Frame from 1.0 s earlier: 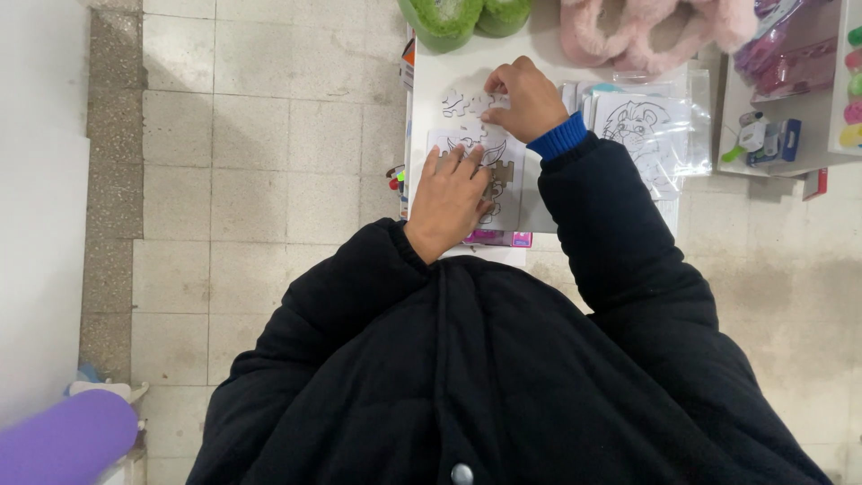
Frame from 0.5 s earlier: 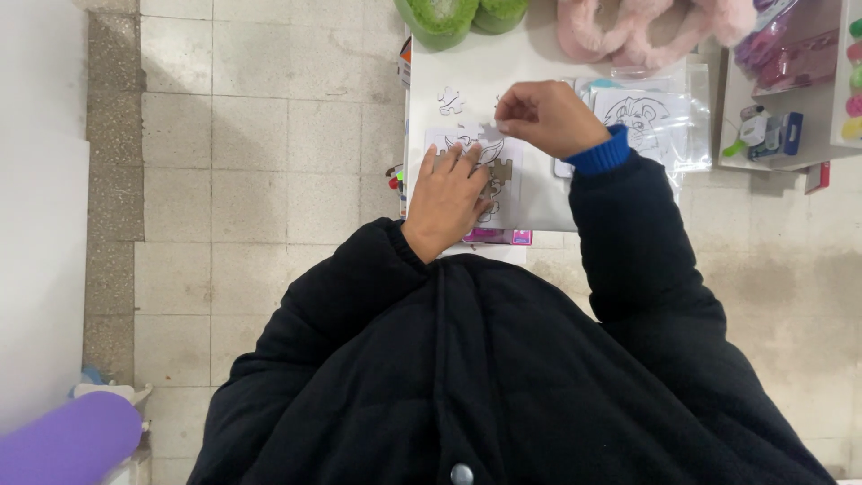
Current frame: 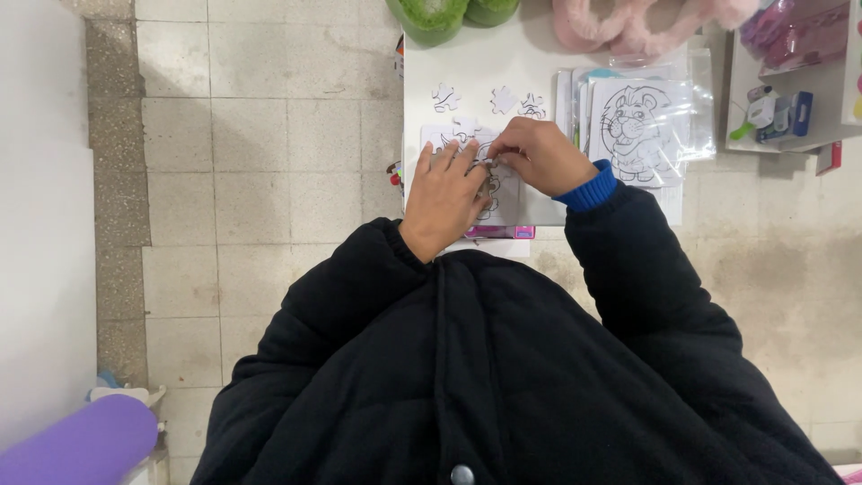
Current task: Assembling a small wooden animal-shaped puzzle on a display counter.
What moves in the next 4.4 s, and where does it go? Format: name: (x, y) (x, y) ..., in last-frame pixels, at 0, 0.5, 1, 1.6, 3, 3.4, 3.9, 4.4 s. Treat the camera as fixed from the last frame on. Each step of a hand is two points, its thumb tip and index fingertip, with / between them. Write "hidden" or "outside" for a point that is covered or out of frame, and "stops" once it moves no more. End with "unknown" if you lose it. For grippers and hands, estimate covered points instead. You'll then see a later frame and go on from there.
left hand: (485, 201)/(479, 171) (486, 203)/(480, 169) (485, 203)/(483, 162) (485, 204)/(487, 153) (448, 180)/(463, 130) (479, 202)/(490, 185) (477, 207)/(489, 187) (496, 180)/(493, 163)
right hand: (501, 160)/(494, 153) (500, 168)/(491, 157) (500, 169)/(495, 153) (522, 173)/(513, 138) (506, 176)/(504, 143) (497, 172)/(495, 141) (490, 165)/(490, 152) (505, 166)/(498, 158)

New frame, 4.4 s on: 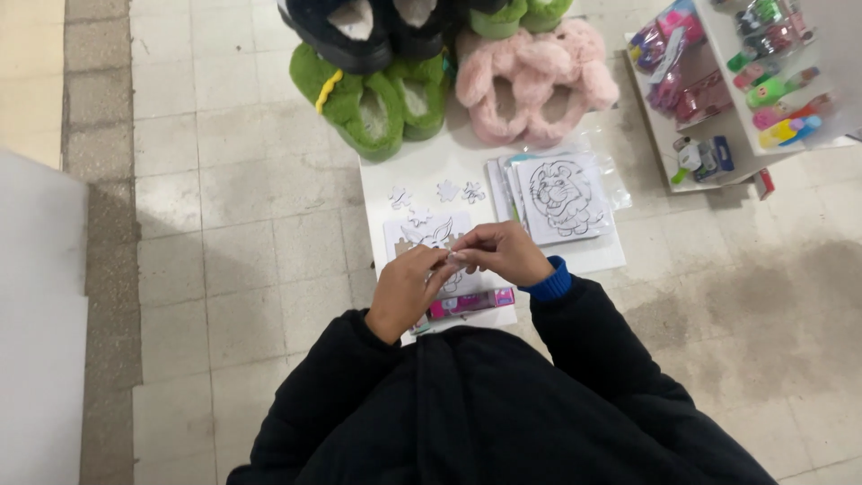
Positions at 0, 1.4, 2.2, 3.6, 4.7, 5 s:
white jigsaw piece with small black marks: (454, 256) (429, 201) stops
mostly blank white jigsaw piece: (447, 191) (452, 183) (458, 171) (439, 185) (437, 234) (436, 236)
left hand: (453, 270)/(449, 257) (429, 268)/(431, 254) (441, 254)/(431, 220) (442, 253)/(427, 216) (431, 270)/(433, 247) (431, 269)/(432, 248)
right hand: (461, 257)/(454, 251) (446, 204)/(449, 179) (453, 183)/(447, 163) (445, 188)/(448, 179) (448, 242)/(440, 232) (447, 246)/(438, 234)

